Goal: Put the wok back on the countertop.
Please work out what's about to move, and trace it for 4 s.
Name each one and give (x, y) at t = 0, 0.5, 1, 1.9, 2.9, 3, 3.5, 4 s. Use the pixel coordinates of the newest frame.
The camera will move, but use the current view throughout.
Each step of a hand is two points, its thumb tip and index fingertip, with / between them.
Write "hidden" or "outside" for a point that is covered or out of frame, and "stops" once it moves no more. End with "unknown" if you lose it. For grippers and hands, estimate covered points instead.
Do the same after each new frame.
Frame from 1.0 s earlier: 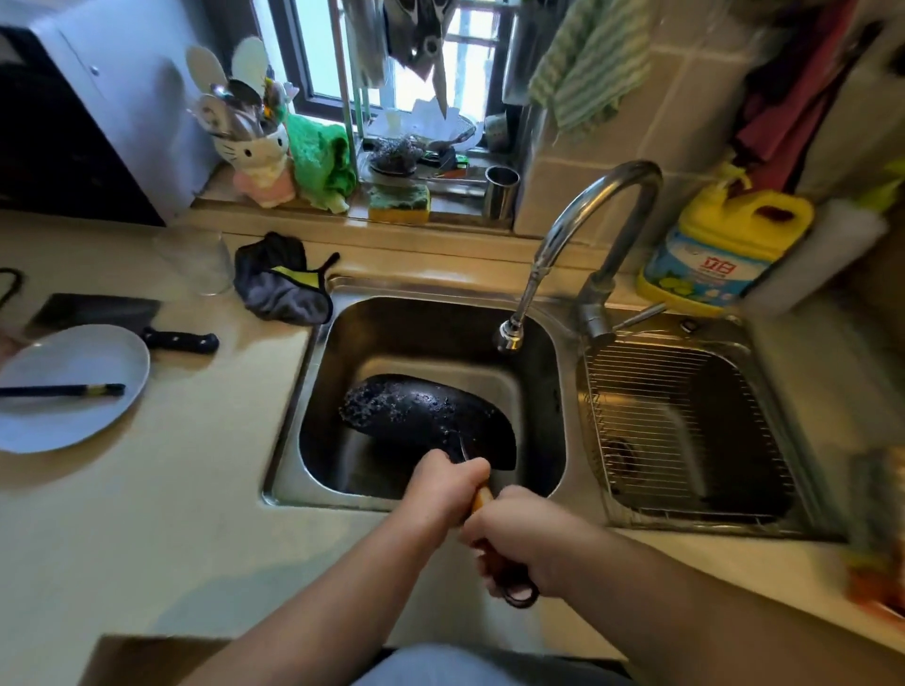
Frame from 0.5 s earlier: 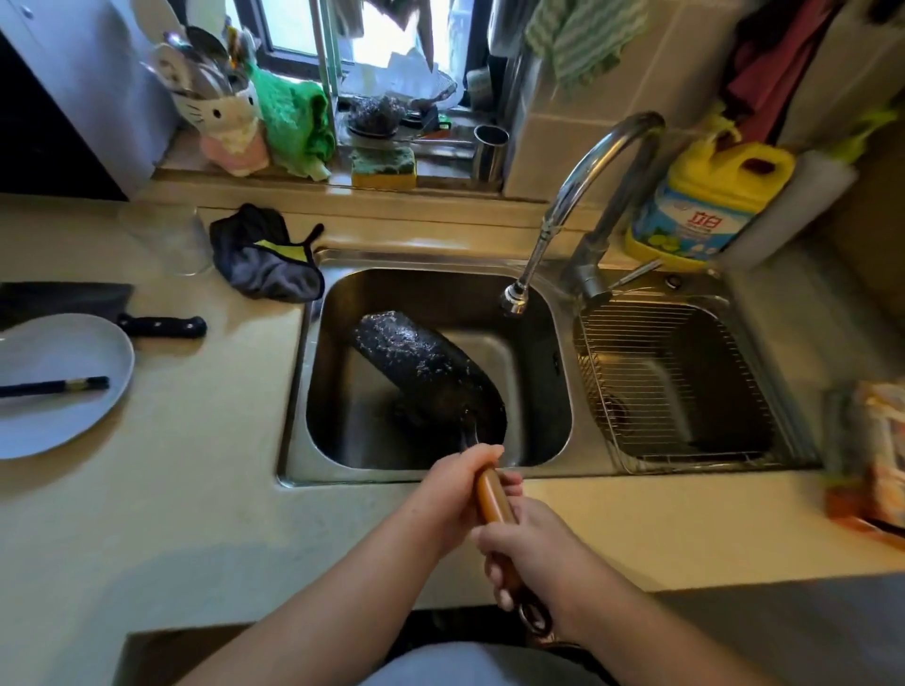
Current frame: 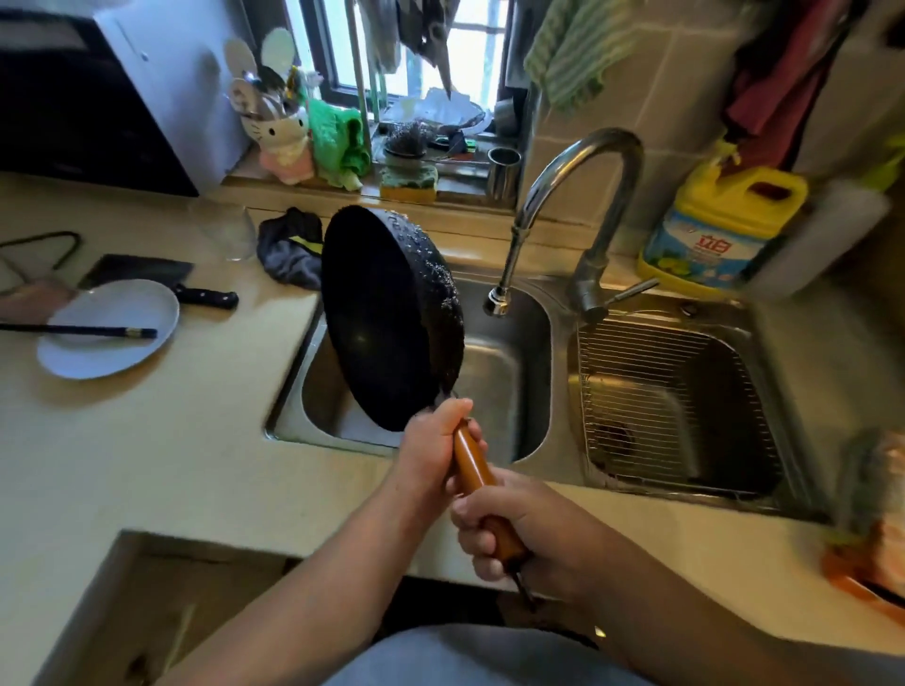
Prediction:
black wok with wooden handle: (393, 320) (282, 437) outside hidden hidden hidden hidden hidden
left hand: (470, 405)/(470, 420) (436, 503)/(437, 521) outside unknown
right hand: (447, 515)/(444, 490) (486, 664)/(477, 640) outside unknown

